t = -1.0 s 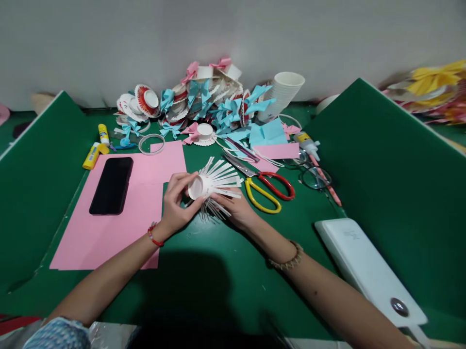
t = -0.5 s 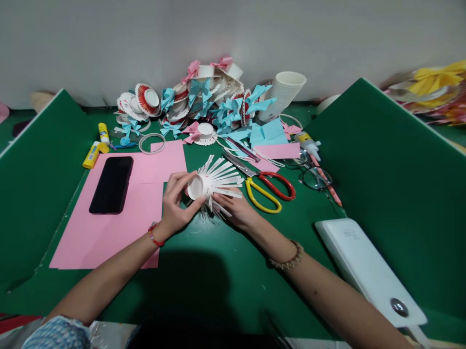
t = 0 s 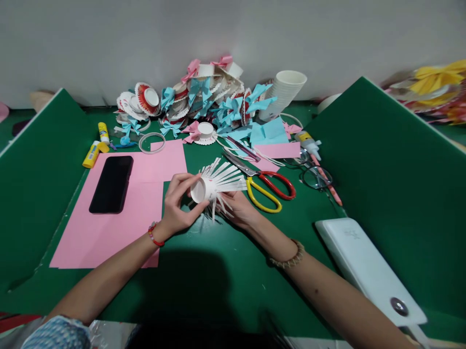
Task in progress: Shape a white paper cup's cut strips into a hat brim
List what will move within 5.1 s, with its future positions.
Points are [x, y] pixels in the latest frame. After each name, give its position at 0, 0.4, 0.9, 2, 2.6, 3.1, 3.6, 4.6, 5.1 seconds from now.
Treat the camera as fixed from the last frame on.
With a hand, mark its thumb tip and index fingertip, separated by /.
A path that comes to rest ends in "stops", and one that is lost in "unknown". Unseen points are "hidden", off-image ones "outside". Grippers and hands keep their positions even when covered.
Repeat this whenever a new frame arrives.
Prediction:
white paper cup cut into strips: [207, 189] [206, 187] [208, 190] [207, 188] [212, 192] [210, 190] [214, 191] stops
left hand: [207, 201]/[203, 175] [207, 198]/[201, 176] [207, 203]/[204, 180] [207, 200]/[204, 181] [208, 204]/[211, 186] [207, 201]/[208, 185] [208, 204]/[212, 188] [210, 204]/[221, 192] [210, 205]/[223, 194]
right hand: [215, 195]/[208, 194] [212, 191]/[207, 191] [215, 195]/[216, 197] [215, 188]/[215, 194] [217, 195]/[216, 198] [215, 187]/[219, 194] [216, 188]/[216, 194] unknown

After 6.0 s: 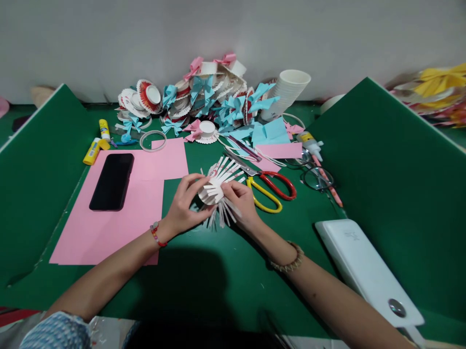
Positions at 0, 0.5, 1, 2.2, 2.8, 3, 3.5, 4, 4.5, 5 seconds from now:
white paper cup cut into strips: [216, 190] [217, 190] [216, 193] [214, 193] [209, 188] stops
left hand: [213, 202]/[212, 181] [214, 203]/[213, 183] [214, 204]/[216, 189] [213, 202]/[215, 187] [211, 199]/[208, 180] [212, 200]/[209, 182] [206, 198]/[209, 192] [202, 195]/[204, 195] [202, 195]/[202, 199] [205, 192]/[199, 201]
right hand: [219, 185]/[219, 196] [216, 189]/[217, 195] [223, 188]/[226, 200] [218, 187]/[221, 198] [217, 188]/[217, 194] [217, 189]/[217, 195] [216, 189]/[217, 196] [211, 193]/[211, 196] [211, 194]/[209, 198] [211, 197]/[210, 200]

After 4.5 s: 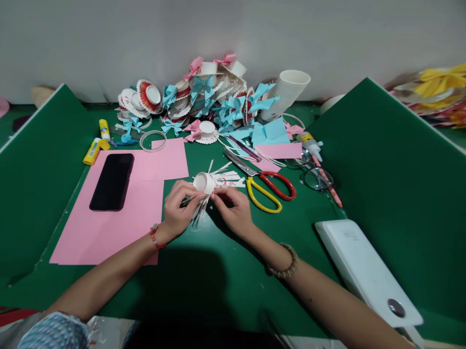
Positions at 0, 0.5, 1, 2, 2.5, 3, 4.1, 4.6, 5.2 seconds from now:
right hand: [211, 194]/[209, 198] [211, 198]/[210, 200] [212, 195]/[210, 200] [214, 189]/[213, 192] [213, 189]/[215, 190] [215, 190]/[219, 196] [213, 192]/[216, 193] [216, 192]/[223, 196] [215, 190]/[216, 193]

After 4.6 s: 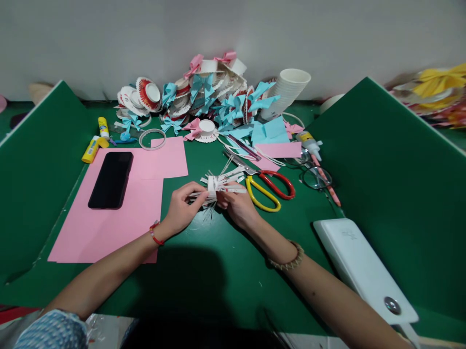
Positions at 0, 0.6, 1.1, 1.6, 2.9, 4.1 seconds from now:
white paper cup cut into strips: [213, 188] [212, 186] [210, 184] [206, 188] [215, 185] [189, 159]
scissors with red and yellow handles: [256, 177] [256, 177] [256, 177] [256, 177] hidden [257, 219]
left hand: [208, 193]/[207, 199] [207, 193]/[207, 198] [206, 192]/[204, 199] [190, 186]/[200, 187] [211, 204]/[230, 168] [194, 173]/[201, 138]
right hand: [215, 191]/[223, 195] [214, 188]/[216, 192] [212, 193]/[213, 193] [214, 188]/[219, 198] unknown

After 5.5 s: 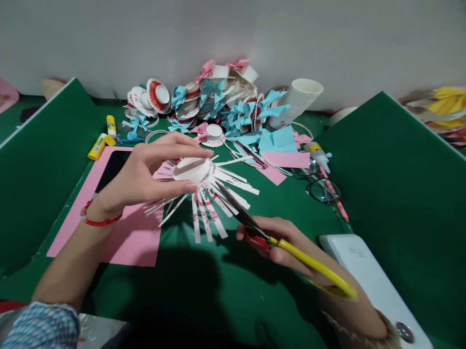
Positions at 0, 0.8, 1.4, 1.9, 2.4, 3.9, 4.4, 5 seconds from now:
white paper cup cut into strips: [198, 174] [197, 178] [197, 183] [199, 184] [199, 179] [199, 175] [199, 175] [194, 170]
scissors with red and yellow handles: [265, 237] [262, 238] [259, 238] [260, 239] [254, 232] [249, 225] stops
left hand: [202, 193]/[214, 157] [202, 204]/[214, 166] [200, 207]/[217, 171] [198, 212]/[215, 176] [198, 198]/[212, 166] [200, 190]/[212, 162] [199, 191]/[212, 163] [195, 184]/[206, 155]
right hand: [270, 259]/[244, 249] [267, 266]/[240, 248] [258, 263]/[238, 247] [259, 262]/[241, 254] [245, 245]/[244, 249] [235, 232]/[242, 240] [235, 231]/[243, 240] [262, 255]/[233, 228]

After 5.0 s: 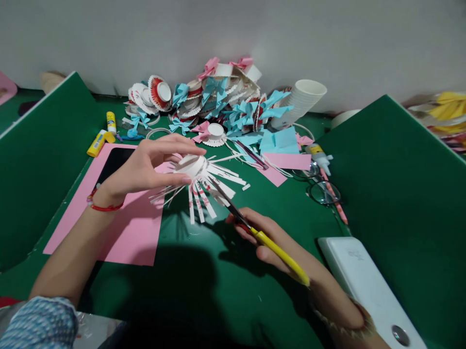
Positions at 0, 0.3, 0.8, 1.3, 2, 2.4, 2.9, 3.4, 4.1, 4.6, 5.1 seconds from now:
white paper cup cut into strips: [194, 169] [182, 155] [184, 160] [184, 161] [194, 173] [197, 177] [197, 177] [197, 177] [198, 179] [198, 179] [195, 176]
left hand: [195, 183]/[207, 154] [184, 167]/[193, 139] [184, 171]/[195, 141] [184, 172]/[197, 143] [197, 188]/[208, 157] [200, 196]/[216, 169] [197, 200]/[214, 168] [196, 197]/[214, 165] [196, 198]/[214, 166] [196, 198]/[215, 166] [194, 194]/[209, 165]
right hand: [262, 257]/[232, 229] [267, 260]/[235, 225] [271, 260]/[237, 229] [271, 262]/[237, 231] [265, 259]/[236, 232] [266, 262]/[231, 238] [270, 271]/[232, 241] [252, 262]/[233, 239] [245, 260]/[237, 242] [242, 258]/[240, 245] [242, 260]/[233, 229]

